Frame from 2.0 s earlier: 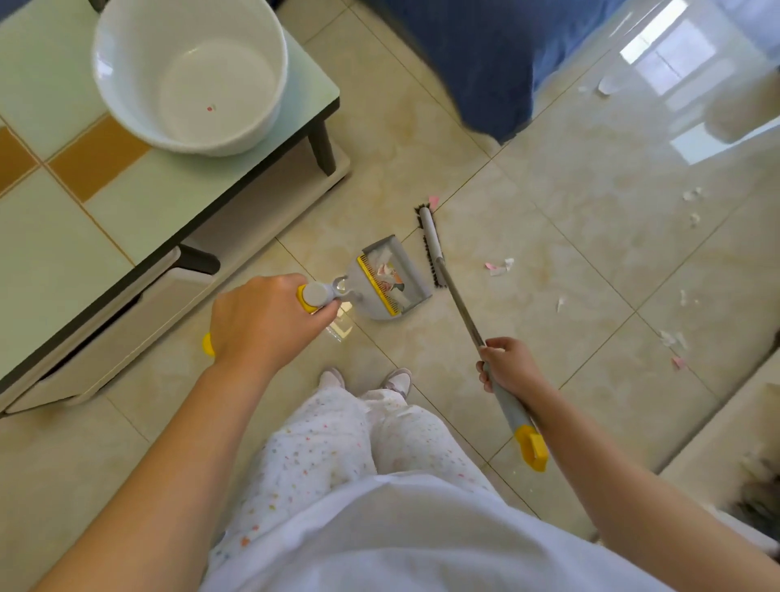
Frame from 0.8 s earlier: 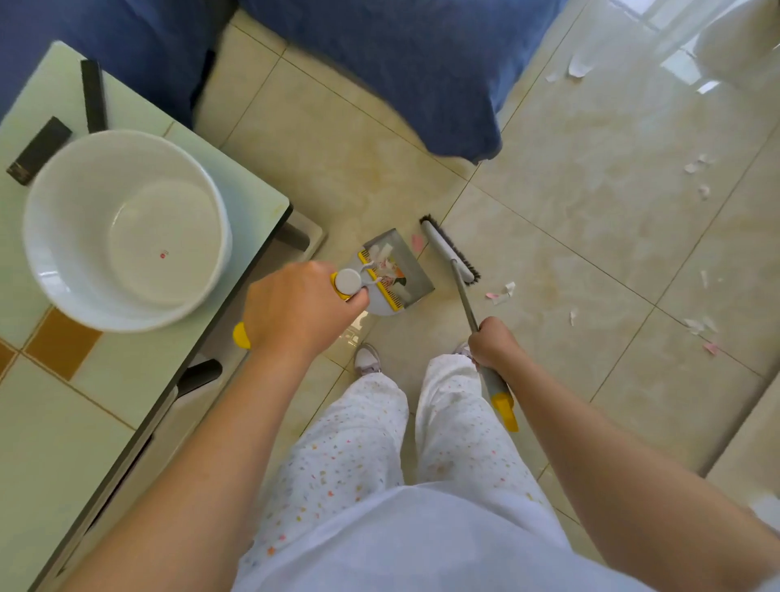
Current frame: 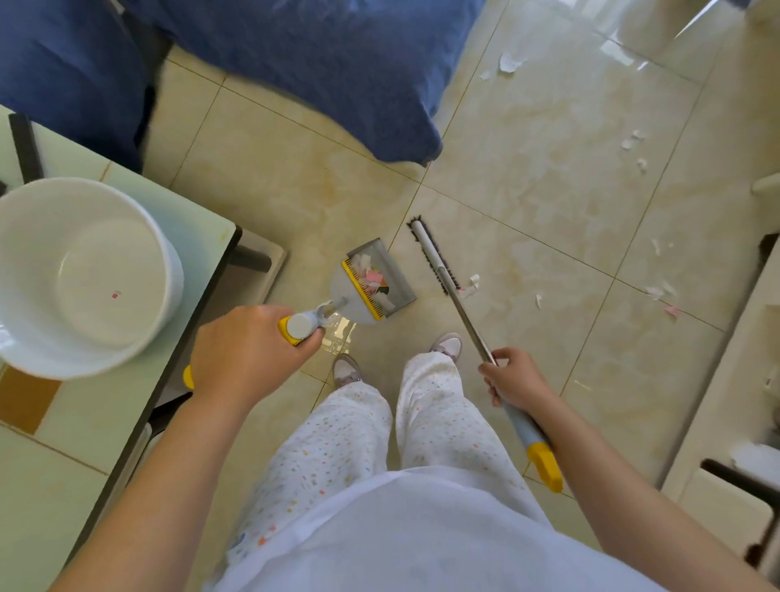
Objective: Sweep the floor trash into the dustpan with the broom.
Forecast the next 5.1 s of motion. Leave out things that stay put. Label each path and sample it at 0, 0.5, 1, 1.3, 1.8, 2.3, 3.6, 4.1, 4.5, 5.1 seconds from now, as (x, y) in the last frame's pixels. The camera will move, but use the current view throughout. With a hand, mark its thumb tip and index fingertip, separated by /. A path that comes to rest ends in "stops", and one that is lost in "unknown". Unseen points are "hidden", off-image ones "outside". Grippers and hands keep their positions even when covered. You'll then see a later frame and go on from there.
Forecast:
grey broom with yellow handle tip: (467, 321) (523, 341) (498, 366) (519, 370) (508, 373) (542, 344) (655, 356) (646, 347) (637, 337) (644, 312)
grey and yellow long-handled dustpan: (362, 288) (445, 295) (460, 292) (464, 296) (472, 297) (481, 293) (615, 278) (701, 272) (695, 265) (668, 214)
pink paper scrap: (373, 277) (421, 292) (424, 292) (426, 292) (424, 292) (423, 293) (487, 279) (518, 277) hidden hidden
left hand: (319, 321)/(276, 351) (422, 306)/(386, 317) (433, 311)/(402, 325) (433, 318)/(398, 331) (435, 317)/(399, 329) (440, 315)/(400, 326) (571, 291)/(539, 287) (689, 271)/(654, 258) (681, 263)/(647, 250) (628, 227)/(593, 216)
right hand: (483, 367)/(485, 360) (529, 379)/(529, 374) (525, 410)/(515, 408) (539, 411)/(535, 402) (531, 406)/(523, 406) (557, 384)/(556, 375) (656, 402)/(652, 393) (646, 376)/(641, 369) (638, 382)/(638, 374) (650, 355)/(645, 352)

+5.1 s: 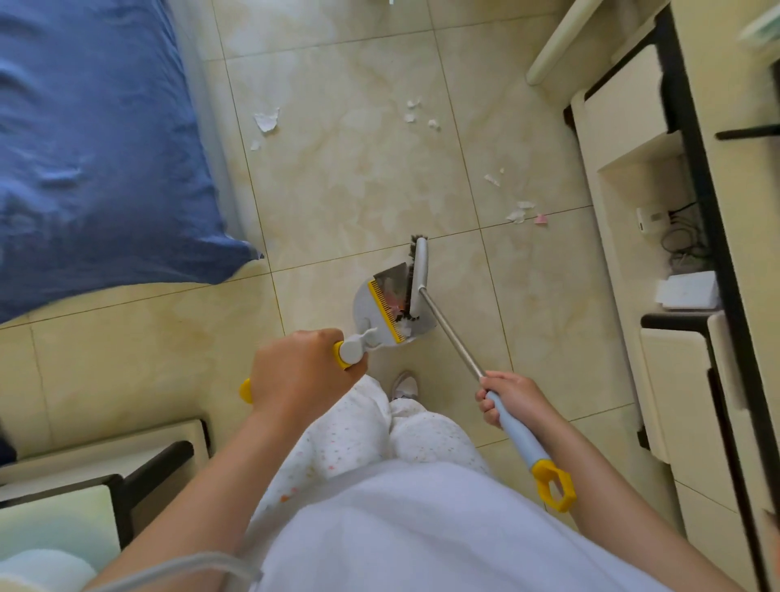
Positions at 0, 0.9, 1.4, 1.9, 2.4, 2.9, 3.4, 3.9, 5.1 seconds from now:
grey broom with yellow handle tip: (457, 345) (533, 301) (637, 239) (675, 211) (647, 209) (667, 199) (640, 163) (608, 159) (623, 181)
grey and yellow long-handled dustpan: (383, 314) (431, 246) (582, 175) (645, 139) (655, 109) (652, 93) (620, 78) (602, 70) (628, 81)
pink paper scrap: (540, 220) (540, 220) (540, 220) (540, 220) (540, 220) (540, 220) (540, 220) (540, 220) (553, 171)
left hand: (361, 348)/(321, 370) (408, 268)/(378, 282) (555, 201)/(523, 216) (629, 148)/(601, 158) (638, 122)/(626, 125) (634, 112)/(623, 115) (605, 90)/(577, 100) (595, 74)/(568, 85) (612, 86)/(582, 92)
right hand: (480, 384)/(478, 379) (550, 341)/(550, 334) (650, 277)/(646, 266) (684, 244)/(684, 241) (667, 238)/(663, 232) (692, 226)/(681, 226) (655, 188)/(650, 182) (632, 180)/(634, 176) (646, 203)/(640, 203)

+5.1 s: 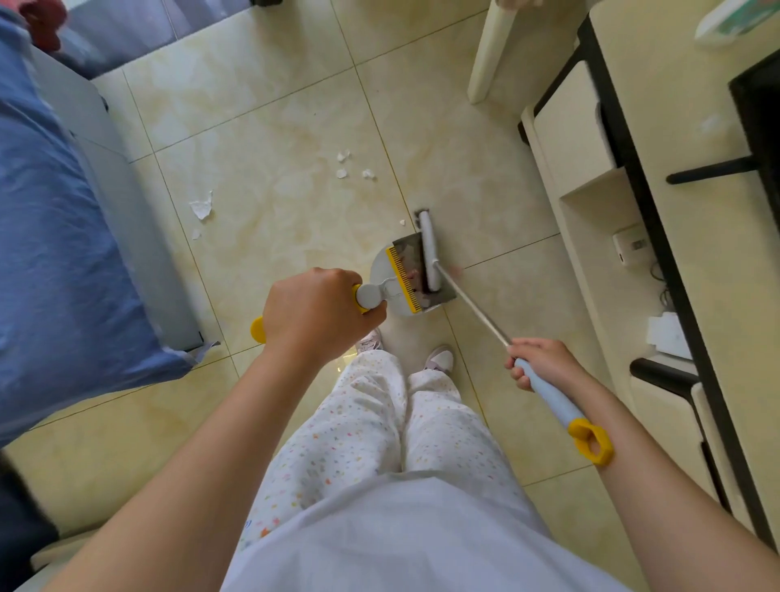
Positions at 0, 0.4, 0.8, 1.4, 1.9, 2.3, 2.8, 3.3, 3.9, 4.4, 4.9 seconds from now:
grey broom with yellow handle tip: (485, 320) (505, 328) (489, 307) (456, 308) (419, 265) (369, 269) (368, 279) (335, 210) (341, 111) (286, 123) (284, 113)
grey and yellow long-handled dustpan: (401, 278) (396, 284) (363, 303) (339, 308) (250, 276) (217, 245) (192, 240) (162, 227) (148, 99) (121, 63) (97, 63)
pink paper scrap: (446, 270) (439, 276) (425, 286) (372, 298) (283, 264) (251, 243) (222, 234) (192, 224) (167, 90) (145, 78) (124, 66)
left hand: (377, 293)/(340, 308) (367, 310)/(327, 325) (345, 325)/(311, 343) (315, 349)/(278, 374) (230, 290)/(201, 318) (227, 252)/(196, 273) (212, 255)/(185, 281) (148, 240)/(127, 273) (118, 115)/(101, 154) (115, 89)/(91, 120) (110, 91)/(84, 118)
right hand: (508, 354)/(508, 345) (526, 360)/(523, 349) (509, 348)/(509, 331) (481, 343)/(480, 329) (440, 295)/(446, 283) (391, 293)/(386, 286) (394, 308)/(401, 297) (353, 244)/(363, 230) (354, 127)/(362, 126) (307, 130)/(308, 135) (302, 124)/(310, 129)

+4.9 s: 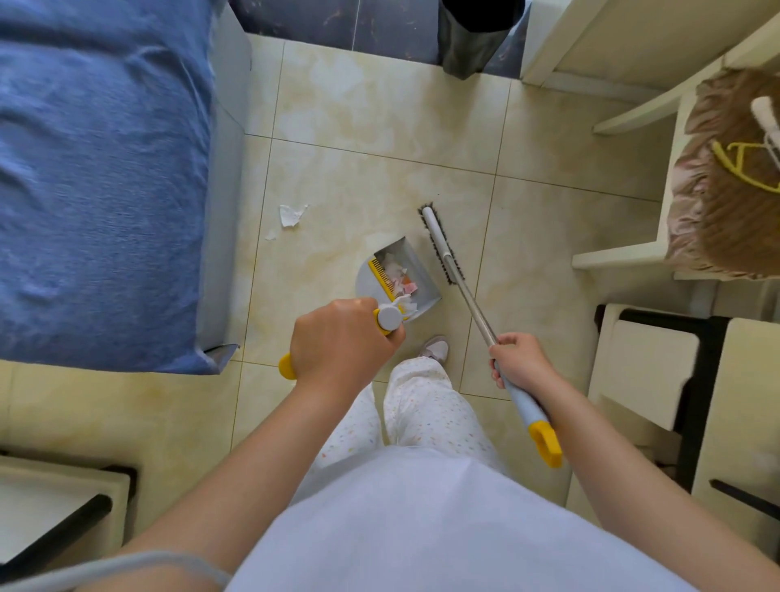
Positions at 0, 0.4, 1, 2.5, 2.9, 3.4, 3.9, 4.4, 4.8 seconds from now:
grey broom with yellow handle tip: (479, 317) (458, 337) (451, 327) (240, 253) (224, 293) (221, 278) (240, 316) (275, 319) (374, 285)
grey and yellow long-handled dustpan: (394, 286) (382, 294) (313, 316) (43, 307) (38, 310) (27, 334) (27, 346) (75, 322) (192, 241)
pink paper scrap: (409, 288) (380, 298) (333, 314) hidden hidden hidden hidden hidden hidden
left hand: (390, 312)/(359, 335) (386, 317)/(352, 342) (291, 327)/(260, 364) (34, 337)/(19, 381) (40, 337)/(25, 378) (40, 347)/(23, 386) (42, 354)/(20, 395) (77, 348)/(54, 390) (173, 252)/(145, 286)
right hand: (496, 352)/(493, 342) (480, 373)/(475, 368) (472, 363)/(468, 353) (260, 265)/(266, 271) (247, 305)/(251, 309) (245, 293)/(251, 292) (271, 331)/(275, 331) (305, 344)/(300, 338) (403, 321)/(396, 320)

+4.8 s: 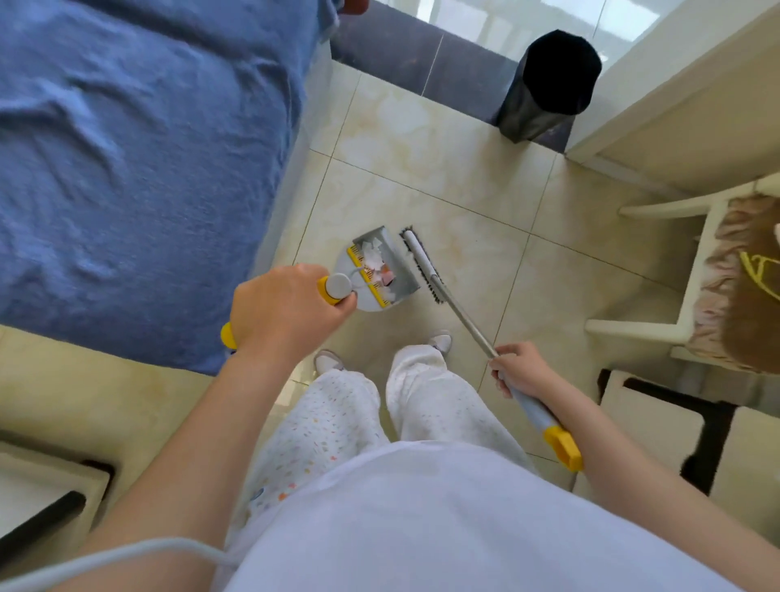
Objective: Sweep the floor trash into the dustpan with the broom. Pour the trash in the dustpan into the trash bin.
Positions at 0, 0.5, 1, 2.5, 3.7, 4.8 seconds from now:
grey broom with yellow handle tip: (473, 331) (601, 294) (577, 297) (636, 272) (645, 266) outside
grey and yellow long-handled dustpan: (368, 273) (538, 206) (578, 185) (638, 152) (703, 165) outside
left hand: (349, 281)/(315, 307) (518, 207)/(482, 215) (557, 173)/(521, 176) (601, 164)/(575, 156) (688, 169)/(669, 164) (650, 90)/(664, 70)
right hand: (499, 371)/(490, 368) (609, 329)/(609, 325) (598, 326)/(587, 322) (645, 309)/(642, 305) (659, 296)/(650, 293) outside

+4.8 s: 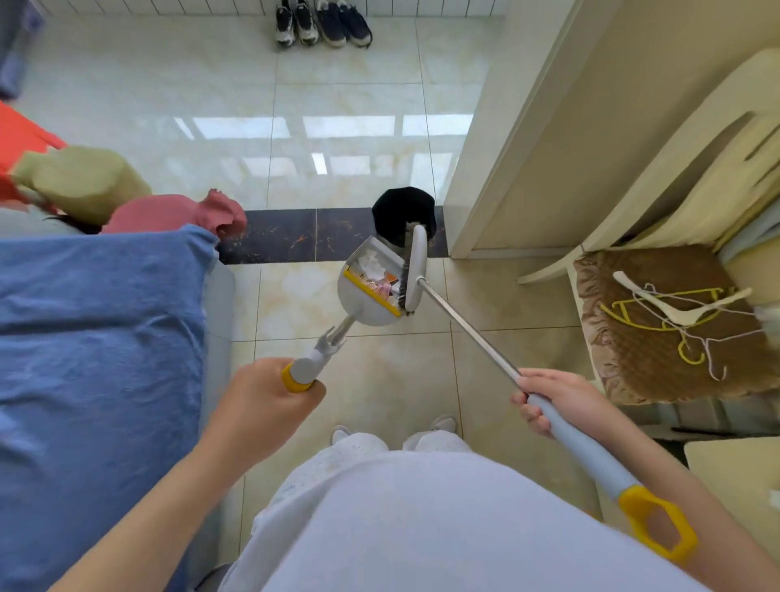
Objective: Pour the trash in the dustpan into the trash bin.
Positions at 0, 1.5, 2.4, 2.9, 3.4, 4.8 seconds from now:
grey broom with yellow handle tip: (497, 360) (500, 295) (481, 280) (482, 291) (484, 291) (480, 304)
grey and yellow long-handled dustpan: (367, 290) (402, 201) (411, 173) (405, 198) (388, 188) (410, 206)
left hand: (309, 384)/(282, 400) (356, 329)/(366, 336) (300, 343)/(329, 333) (311, 364)/(342, 348) (294, 358)/(318, 350) (324, 365)/(355, 353)
right hand: (512, 384)/(508, 377) (508, 327)/(505, 319) (491, 313)/(487, 308) (493, 323)/(491, 319) (492, 323)/(491, 319) (493, 336)/(491, 329)

